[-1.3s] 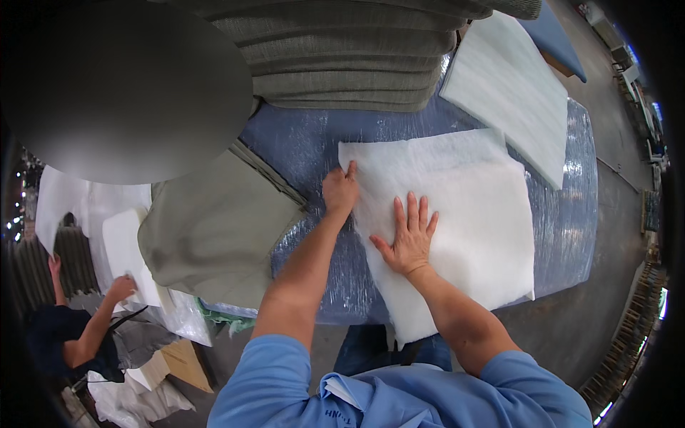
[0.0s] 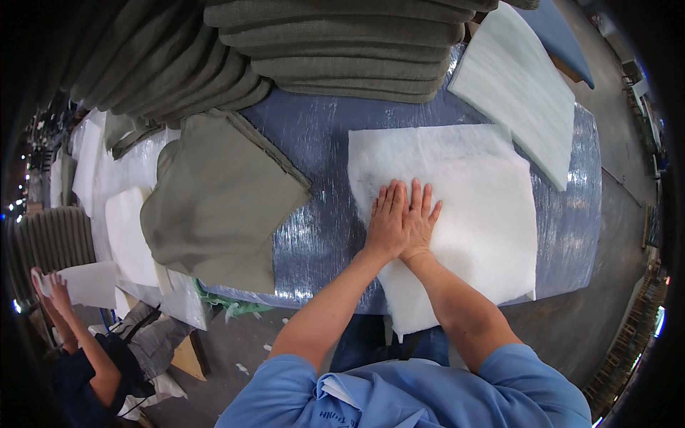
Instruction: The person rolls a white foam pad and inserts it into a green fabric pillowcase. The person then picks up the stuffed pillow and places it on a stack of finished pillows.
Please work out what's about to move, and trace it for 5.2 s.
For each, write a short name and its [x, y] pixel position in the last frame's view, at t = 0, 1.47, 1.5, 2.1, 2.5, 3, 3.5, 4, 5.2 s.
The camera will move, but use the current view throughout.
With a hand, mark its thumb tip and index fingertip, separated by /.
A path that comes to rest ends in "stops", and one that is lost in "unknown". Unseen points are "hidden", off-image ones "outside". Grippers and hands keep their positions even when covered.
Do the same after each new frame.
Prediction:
white foam pad wrapped in batting: [452, 225] [454, 230] [453, 233] [449, 228] [453, 230] [454, 230] [453, 230] [501, 193] [477, 272]
left hand: [413, 209]/[397, 182] [365, 202]/[359, 197] [366, 202]/[357, 200] [354, 188]/[354, 200] [363, 178]/[371, 184] [374, 229]/[367, 234] [365, 234]/[368, 237] [352, 205]/[364, 187] [350, 283]/[358, 265]
right hand: [385, 216]/[402, 182] [473, 209]/[476, 186] [492, 204]/[497, 183] [491, 152]/[488, 159] [498, 150]/[490, 155] [515, 203]/[516, 198] [524, 197]/[507, 202] [580, 233]/[559, 208] [656, 244]/[643, 191]

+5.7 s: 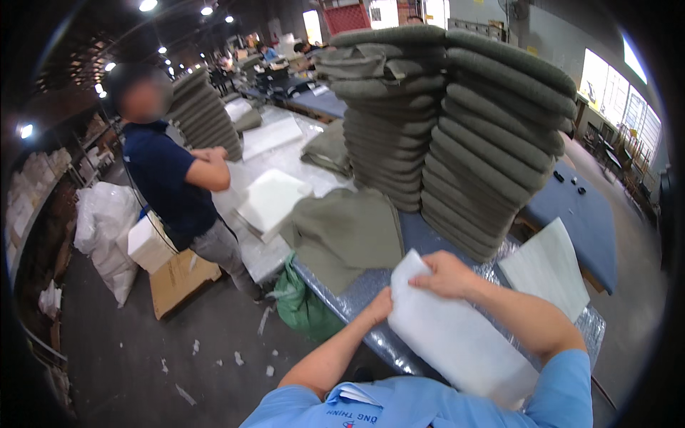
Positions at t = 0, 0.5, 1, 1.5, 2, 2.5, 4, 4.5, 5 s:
white foam pad wrapped in batting: [458, 337] [456, 337] [465, 345] [459, 338] [463, 334] [458, 334] [469, 351] [467, 351] [462, 359]
torn scrap of white batting: hidden hidden hidden hidden hidden hidden [468, 290] [455, 303] [453, 307]
left hand: [407, 294]/[412, 295] [392, 298]/[395, 282] [431, 312]/[406, 276] [433, 313]/[396, 273] [436, 311]/[398, 274] [435, 312]/[399, 274] [435, 320]/[404, 276] [439, 311]/[410, 269] [459, 324]/[445, 282]
right hand: [412, 282]/[414, 275] [444, 288]/[441, 284] [393, 291]/[407, 278] [415, 282]/[421, 279] [422, 269]/[428, 269] [440, 259]/[440, 255] [474, 298]/[475, 280] [449, 323]/[455, 326] [450, 325]/[448, 324]

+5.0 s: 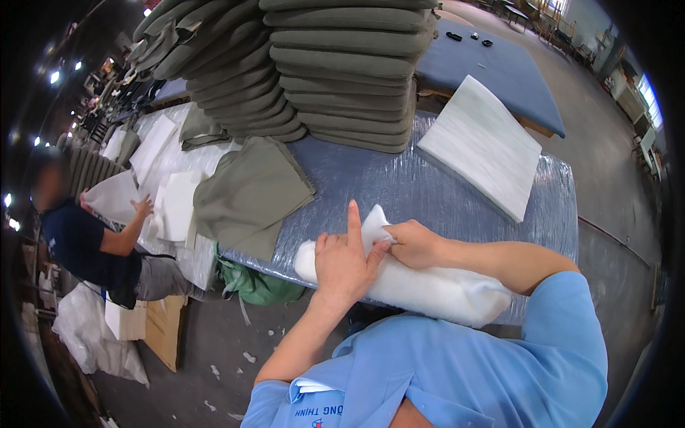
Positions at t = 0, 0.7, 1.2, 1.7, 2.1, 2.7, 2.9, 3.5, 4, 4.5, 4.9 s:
white foam pad wrapped in batting: [412, 280] [413, 278] [416, 277] [406, 263] [427, 271] [423, 256] [410, 256] [437, 255] [436, 253] [438, 260] [420, 254]
torn scrap of white batting: [376, 225] [438, 224] [429, 225] [420, 236] [465, 223] [470, 223] [461, 230] [509, 215] [499, 255] [488, 243] [495, 277]
left hand: [387, 245]/[347, 204] [386, 254]/[347, 213] [384, 250]/[350, 210] [436, 287]/[434, 257] [434, 287]/[433, 260] [443, 270]/[445, 241] [460, 279]/[464, 252] [464, 273]/[462, 247] [489, 282]/[472, 253] [488, 284]/[476, 270] [497, 277]/[480, 269]
right hand: [381, 247]/[380, 245] [429, 229]/[426, 225] [428, 240]/[430, 239] [425, 246]/[415, 240] [463, 222]/[456, 214] [467, 248]/[468, 242] [466, 248]/[467, 242] [518, 214]/[509, 208] [501, 273]/[494, 261] [486, 233]/[486, 234] [491, 273]/[485, 248]

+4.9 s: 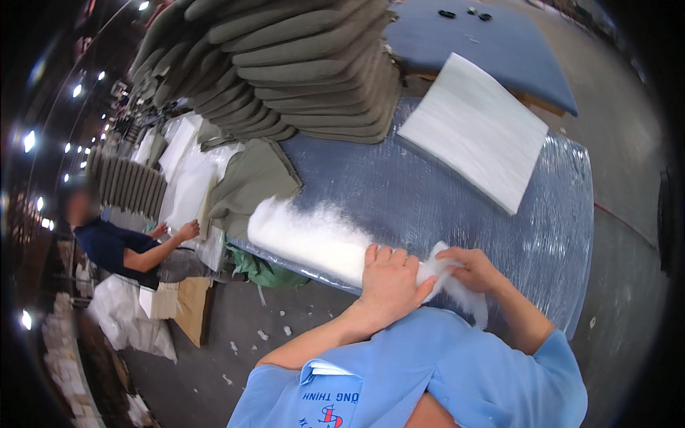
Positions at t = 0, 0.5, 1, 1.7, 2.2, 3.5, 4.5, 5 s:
white foam pad wrapped in batting: [337, 248] [335, 246] [286, 269] [263, 257] [296, 247] [327, 234] [295, 238] [305, 271]
torn scrap of white batting: [449, 278] [450, 235] [322, 187] [232, 245] [251, 285] hidden hidden hidden
left hand: [432, 279]/[410, 268] [336, 239]/[323, 219] [302, 263]/[284, 222] [229, 244]/[225, 235] [243, 283]/[243, 277] [254, 266]/[256, 265] [292, 253]/[272, 198] [290, 289]/[266, 238]
right hand: [445, 273]/[440, 245] [452, 212]/[459, 205] [322, 170]/[322, 164] [277, 280]/[245, 227] [309, 240]/[284, 203] [322, 232]/[331, 184] [313, 278]/[290, 211] [342, 304]/[329, 237]

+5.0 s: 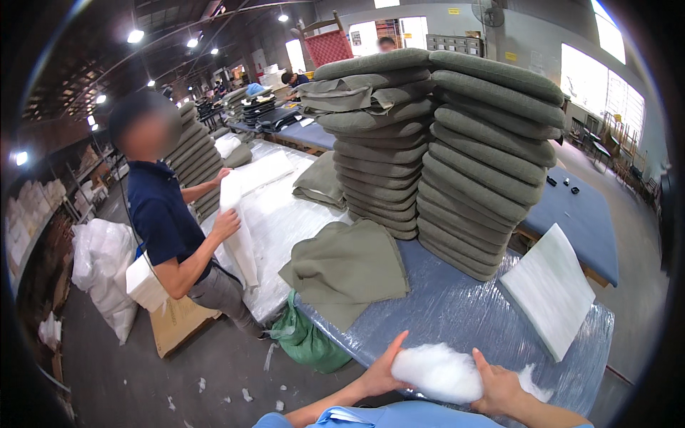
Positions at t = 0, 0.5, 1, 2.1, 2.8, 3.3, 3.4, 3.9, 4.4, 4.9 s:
white foam pad wrapped in batting: [444, 374] [437, 391] [447, 399] [444, 396] [446, 397] [445, 392] [446, 391] [444, 396] stops
left hand: [414, 387]/[407, 331] [392, 393]/[403, 359] [400, 381]/[404, 370] [403, 407]/[418, 390] [403, 407]/[417, 392] [409, 405]/[421, 392] [409, 404]/[421, 393] [392, 376]/[389, 355] [393, 383]/[388, 355] [394, 383]/[389, 355]
right hand: [467, 408]/[481, 350] [415, 396]/[434, 374] [410, 389]/[426, 374] [401, 370]/[407, 379] [405, 377]/[408, 382] [392, 352]/[401, 364] [381, 364]/[396, 372] [394, 363]/[401, 374] [409, 351]/[412, 364] [420, 365]/[422, 374]

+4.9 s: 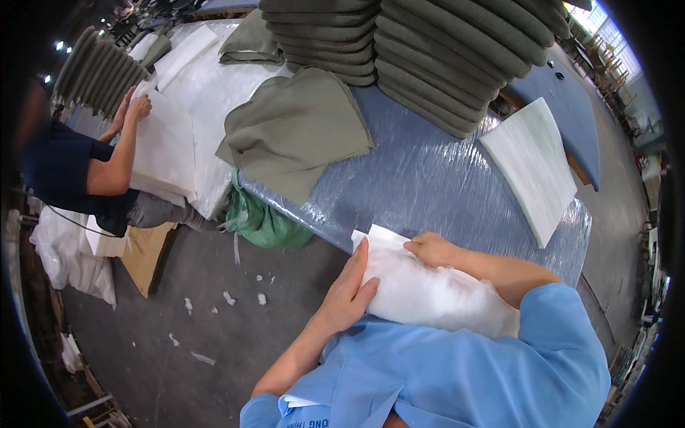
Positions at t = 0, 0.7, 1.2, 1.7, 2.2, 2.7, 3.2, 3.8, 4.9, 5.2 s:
white foam pad wrapped in batting: [433, 291] [446, 294] [450, 289] [447, 296] [442, 289] [442, 284] [438, 284] [436, 282] [444, 289] [444, 293]
left hand: [376, 281]/[362, 241] [398, 281]/[370, 237] [407, 287]/[370, 240] [401, 283]/[367, 238] [401, 277]/[368, 236] [403, 267]/[389, 263] [393, 250]/[392, 250] [380, 213]/[386, 224] [355, 259]/[362, 232] [392, 291]/[365, 242]
right hand: [401, 244]/[404, 254] [384, 253]/[391, 264] [408, 226]/[406, 232] [387, 259]/[389, 268] [386, 251]/[390, 255] [407, 243]/[408, 251] [393, 261]/[397, 266] [378, 262]/[379, 263] [408, 236]/[407, 249] [387, 269]/[396, 276]

